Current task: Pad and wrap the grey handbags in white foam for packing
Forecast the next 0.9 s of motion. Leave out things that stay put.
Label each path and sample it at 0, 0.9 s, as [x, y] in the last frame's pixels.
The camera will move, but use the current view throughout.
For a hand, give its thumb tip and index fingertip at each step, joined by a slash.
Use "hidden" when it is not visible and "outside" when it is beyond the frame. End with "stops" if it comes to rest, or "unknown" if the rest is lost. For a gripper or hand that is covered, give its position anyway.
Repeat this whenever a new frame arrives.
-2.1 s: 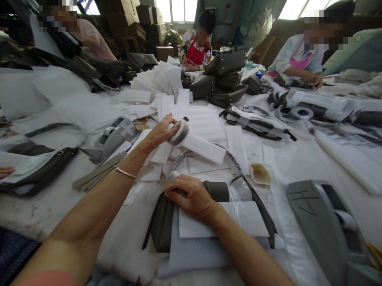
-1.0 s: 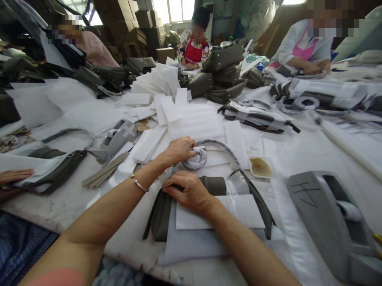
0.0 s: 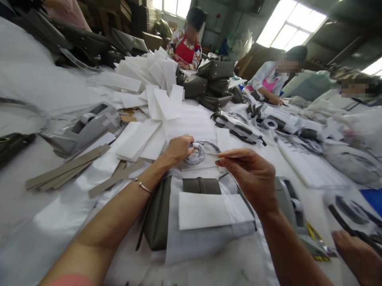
coiled strap in clear wrap: [195, 153] [203, 155]
left hand: [194, 147]/[193, 144] [200, 146]/[202, 142]
right hand: [221, 161]/[223, 156] [207, 147]/[203, 147]

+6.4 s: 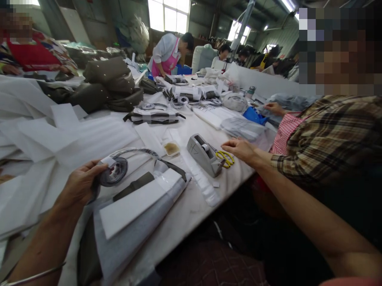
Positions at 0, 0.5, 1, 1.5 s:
right hand: [219, 148]/[219, 149] [219, 158]/[219, 159] [224, 176]/[224, 177] [99, 169]/[116, 159]

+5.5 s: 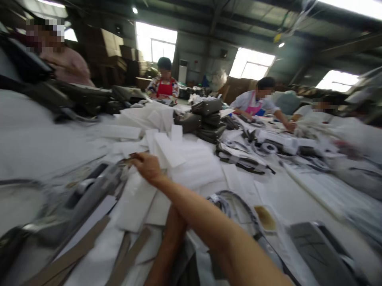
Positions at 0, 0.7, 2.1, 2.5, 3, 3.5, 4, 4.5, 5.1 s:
small brown hang tag: hidden [224, 241] [215, 225] [206, 232] [231, 246] [266, 265] [233, 253] [224, 249] [202, 217]
left hand: [192, 202]/[193, 202] [202, 210]/[207, 206] [200, 210]/[202, 212] [199, 213]/[204, 216] [230, 238]/[231, 237] [189, 206]/[192, 211] [190, 224]/[196, 222] [189, 217]/[194, 220] [191, 209]/[190, 214]
right hand: [131, 163]/[126, 158] [214, 225]/[215, 227] [233, 208]/[230, 207] [249, 216]/[249, 215] [227, 222]/[221, 220] [227, 215]/[226, 214] [199, 244]/[201, 241] [198, 231]/[197, 226] [202, 219]/[203, 216]

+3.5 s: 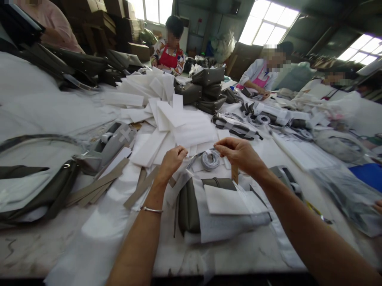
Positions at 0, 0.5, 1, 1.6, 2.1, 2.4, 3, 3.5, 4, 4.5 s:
small brown hang tag: [235, 172] [217, 176] [211, 174] [197, 160] [191, 159] [190, 157] [187, 154] [180, 148] [181, 149] [184, 152]
left hand: [188, 151]/[190, 156] [188, 165]/[193, 165] [188, 161]/[192, 163] [190, 155]/[189, 159] [188, 151]/[190, 154] [190, 152]/[191, 155] [185, 153]/[184, 156] [178, 144]/[176, 148] [179, 144]/[177, 147] [182, 146]/[180, 147]
right hand: [214, 149]/[214, 150] [195, 172]/[196, 172] [194, 165]/[193, 164] [197, 160]/[198, 159] [188, 157]/[190, 156] [185, 158]/[187, 156] [188, 151]/[186, 153] [187, 162]/[185, 160] [191, 170]/[191, 169] [197, 137]/[198, 141]

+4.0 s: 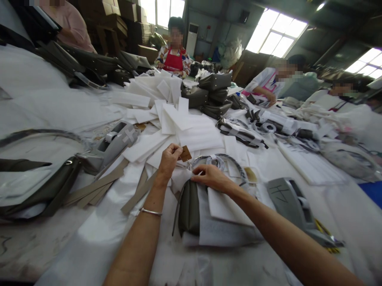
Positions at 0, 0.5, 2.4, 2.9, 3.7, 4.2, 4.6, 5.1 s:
grey handbag with white wrapping: [220, 210] [220, 210] [247, 225] [246, 225] [235, 220] stops
white foam pad: [233, 207] [233, 207] [251, 223] [250, 216] [244, 223] stops
right hand: [194, 176]/[194, 175] [203, 142]/[205, 147] [232, 229]/[224, 208] [234, 216]/[226, 195] [229, 237]/[216, 218] [226, 256]/[216, 222] [213, 178]/[213, 164] [207, 172]/[202, 167]

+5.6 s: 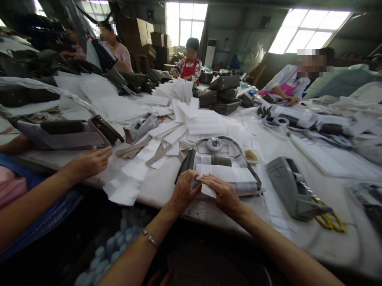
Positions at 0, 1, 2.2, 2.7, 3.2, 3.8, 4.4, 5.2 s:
left hand: [201, 182]/[202, 175] [205, 195]/[205, 194] unknown
right hand: [214, 189]/[197, 182] [217, 219]/[211, 213] [205, 202]/[206, 204] [203, 205]/[203, 207] [203, 216]/[205, 217] [209, 215]/[209, 220] [210, 196]/[211, 201] [207, 176]/[209, 175]

